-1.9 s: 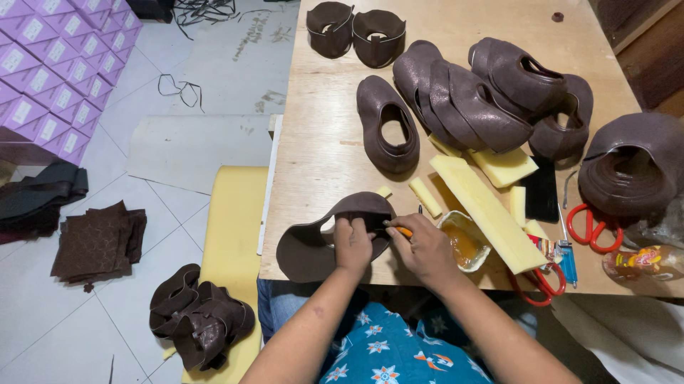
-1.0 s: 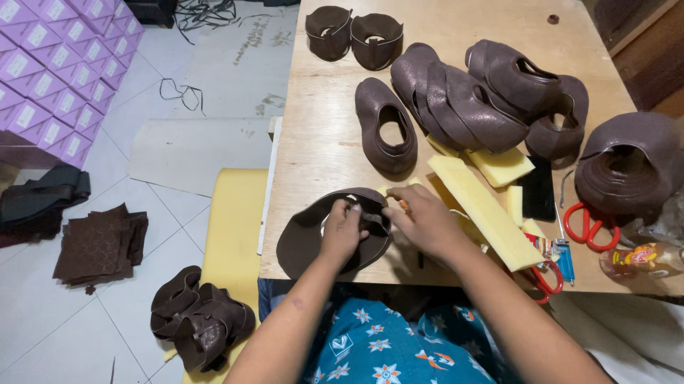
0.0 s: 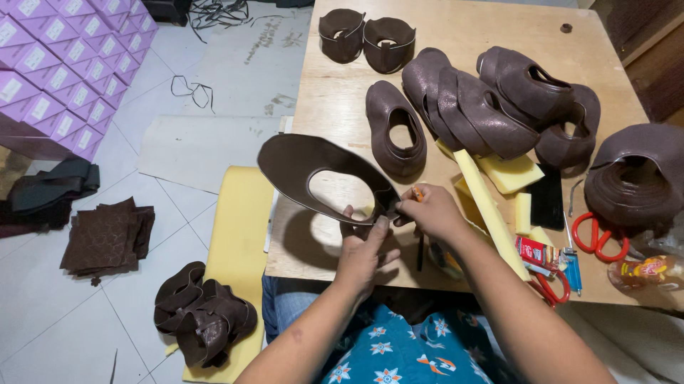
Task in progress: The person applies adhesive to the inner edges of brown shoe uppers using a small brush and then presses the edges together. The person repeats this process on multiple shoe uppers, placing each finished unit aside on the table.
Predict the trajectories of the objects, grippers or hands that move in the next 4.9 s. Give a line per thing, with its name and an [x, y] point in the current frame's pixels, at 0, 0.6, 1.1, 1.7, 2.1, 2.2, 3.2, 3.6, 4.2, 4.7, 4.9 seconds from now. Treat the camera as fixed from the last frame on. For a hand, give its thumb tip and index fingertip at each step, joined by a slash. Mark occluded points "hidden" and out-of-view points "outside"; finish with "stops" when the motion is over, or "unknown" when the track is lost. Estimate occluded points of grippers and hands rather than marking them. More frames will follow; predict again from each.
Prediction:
orange-handled glue brush: [418, 194] [460, 216] [442, 220] [373, 214] [457, 208] [474, 217] [427, 230] [396, 219] [419, 229] [401, 226] [409, 225]
brown shoe upper: [329, 181] [376, 165] [374, 178] [390, 182] [373, 170] [376, 171] [382, 166] [395, 172] [391, 173] [404, 176] [413, 183]
left hand: [381, 223]/[355, 212] [389, 232]/[369, 202] [371, 230]/[354, 202] [361, 244]/[344, 210] [356, 219]/[345, 203] [357, 219]/[347, 203] [368, 222]/[352, 191] [369, 223]/[361, 195] [365, 226]/[348, 193] [375, 219]/[358, 184] [374, 215]/[356, 183]
right hand: [399, 205]/[401, 206] [393, 222]/[391, 207] [389, 228]/[379, 218] [377, 224]/[378, 213] [441, 210]/[446, 208] [459, 223]/[463, 218] [425, 240]/[428, 227] [390, 228]/[395, 217] [416, 238]/[417, 230] [402, 236]/[399, 222] [407, 234]/[406, 225]

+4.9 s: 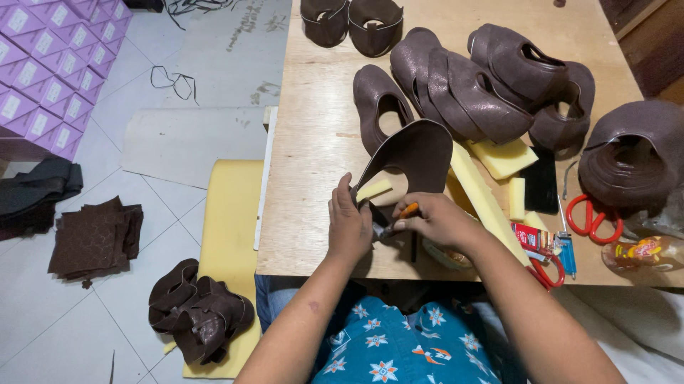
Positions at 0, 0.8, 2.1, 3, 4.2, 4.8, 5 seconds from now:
orange-handled glue brush: [402, 215] [475, 234] [378, 223] [386, 230] [402, 207] [385, 229] [377, 229]
brown shoe upper: [404, 171] [356, 159] [346, 170] [374, 173] [369, 159] [369, 171] [375, 176]
left hand: [366, 206]/[345, 174] [343, 198]/[330, 187] [333, 206]/[343, 200] [348, 209]/[346, 186] [349, 211]/[334, 174] [345, 215]/[333, 177] [345, 218]/[336, 180]
right hand: [400, 224]/[398, 215] [466, 234]/[477, 226] [380, 232]/[374, 222] [385, 240]/[384, 232] [409, 211]/[411, 201] [384, 234]/[387, 223] [371, 236]/[373, 224]

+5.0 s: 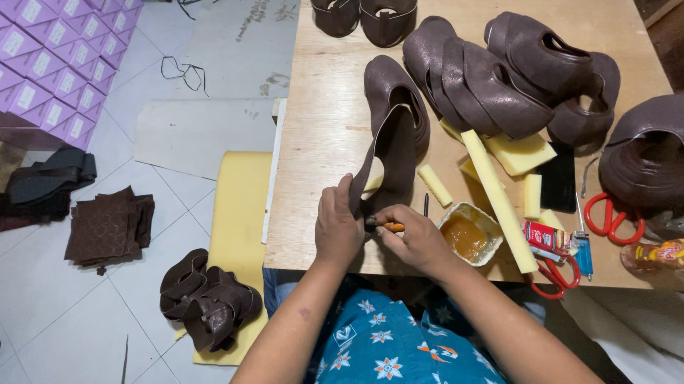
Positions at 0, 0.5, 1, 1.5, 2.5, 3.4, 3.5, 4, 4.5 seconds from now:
orange-handled glue brush: [387, 225] [405, 226] [417, 236] [386, 233] [422, 175] [519, 5] outside outside [450, 152]
brown shoe upper: [386, 171] [375, 169] [372, 176] [370, 174] [373, 165] [456, 22] [458, 9] outside outside
left hand: [354, 213]/[346, 174] [351, 210]/[335, 179] [355, 208]/[332, 181] [354, 209]/[331, 183] [370, 205]/[342, 180] [346, 176]/[336, 170] [346, 180]/[336, 172] [342, 187]/[333, 175] [342, 178]/[335, 178]
right hand: [380, 232]/[383, 219] [401, 232]/[402, 224] [412, 232]/[414, 226] [382, 241]/[385, 231] [403, 184]/[420, 185] [495, 18]/[495, 30] [496, 3]/[496, 15] outside/[483, 0] [410, 167]/[414, 153]

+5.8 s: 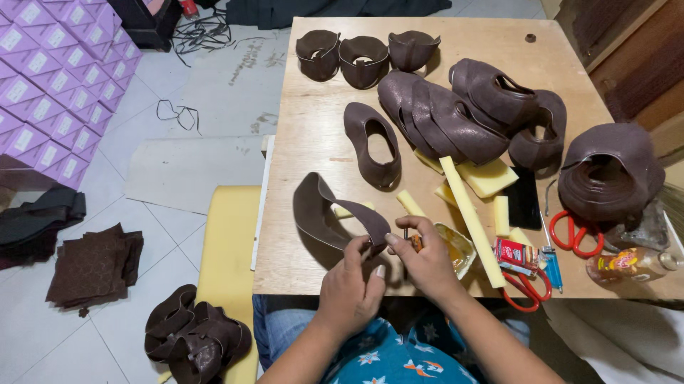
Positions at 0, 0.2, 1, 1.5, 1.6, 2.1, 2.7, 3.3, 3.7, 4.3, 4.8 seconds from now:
orange-handled glue brush: [416, 242] [409, 239] [394, 252] [392, 256] [386, 260] [449, 241] [452, 249] [485, 263] [394, 231] [397, 222] [383, 233]
brown shoe upper: [338, 218] [336, 207] [317, 233] [317, 235] [313, 239] [320, 249] [332, 248] [333, 248] [330, 248] [330, 258] [328, 261]
left hand: [380, 272]/[368, 237] [385, 285]/[382, 249] [371, 254]/[356, 241] [349, 250]/[344, 239] [341, 249]/[339, 240] [361, 246]/[365, 235] [374, 233]/[369, 217] [366, 238]/[363, 220] [367, 245]/[359, 218] [367, 252]/[359, 219] [367, 255]/[357, 224]
right hand: [390, 239]/[398, 224] [386, 240]/[388, 233] [380, 255]/[379, 253] [381, 262]/[378, 251] [379, 263]/[376, 252] [439, 216]/[431, 219] [439, 252]/[448, 242] [488, 258]/[482, 250] [390, 236]/[396, 226] [392, 226]/[395, 218] [376, 236]/[382, 227]

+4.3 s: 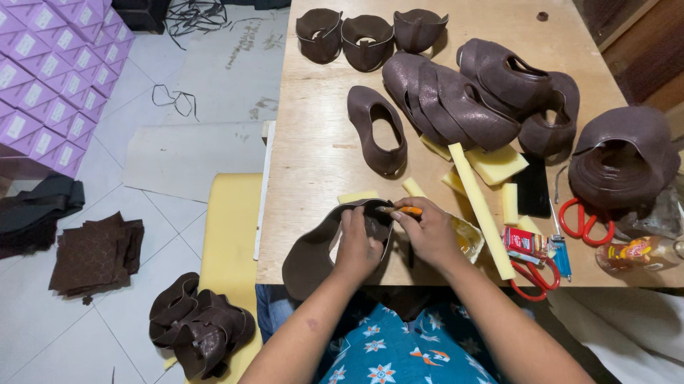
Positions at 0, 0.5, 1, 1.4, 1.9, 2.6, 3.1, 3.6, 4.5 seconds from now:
orange-handled glue brush: [402, 210] [388, 222] [392, 218] [407, 214] [468, 232] [381, 226] [390, 227] [396, 227] [401, 237]
left hand: [371, 241]/[362, 207] [371, 244]/[360, 212] [365, 242]/[355, 208] [368, 242]/[357, 205] [367, 245]/[352, 207] [370, 238]/[349, 203] [368, 242]/[349, 203] [371, 241]/[357, 206] [356, 229]/[355, 215]
right hand: [397, 214]/[399, 206] [380, 224]/[387, 215] [389, 222]/[390, 216] [416, 216]/[413, 211] [465, 232]/[471, 226] [375, 230]/[376, 217] [387, 235]/[388, 223] [390, 232]/[394, 223] [408, 238]/[403, 232]

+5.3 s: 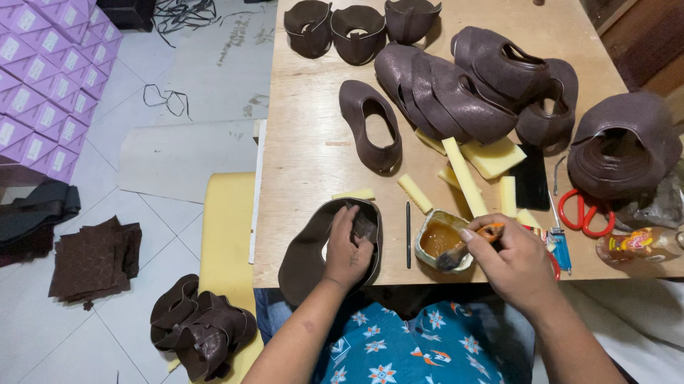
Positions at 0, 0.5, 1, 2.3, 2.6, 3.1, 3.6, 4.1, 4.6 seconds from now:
orange-handled glue brush: [470, 244] [381, 222] [389, 218] [426, 211] [455, 224] [477, 230] [387, 214] [405, 217] [428, 224]
brown shoe upper: [328, 247] [328, 248] [330, 252] [326, 246] [328, 240] [328, 242] [330, 243] [335, 196] [370, 179]
left hand: [363, 240]/[355, 208] [365, 241]/[350, 204] [367, 240]/[352, 206] [356, 238]/[341, 197] [357, 245]/[369, 205] [358, 235]/[362, 217] [402, 265]/[410, 276] [376, 239]/[367, 226] [360, 245]/[356, 217]
right hand: [466, 234]/[471, 227] [374, 228]/[379, 216] [381, 220]/[387, 212] [430, 204]/[432, 199] [445, 228]/[452, 220] [474, 222]/[473, 217] [385, 225]/[390, 211] [393, 230]/[397, 213] [434, 215]/[421, 217]

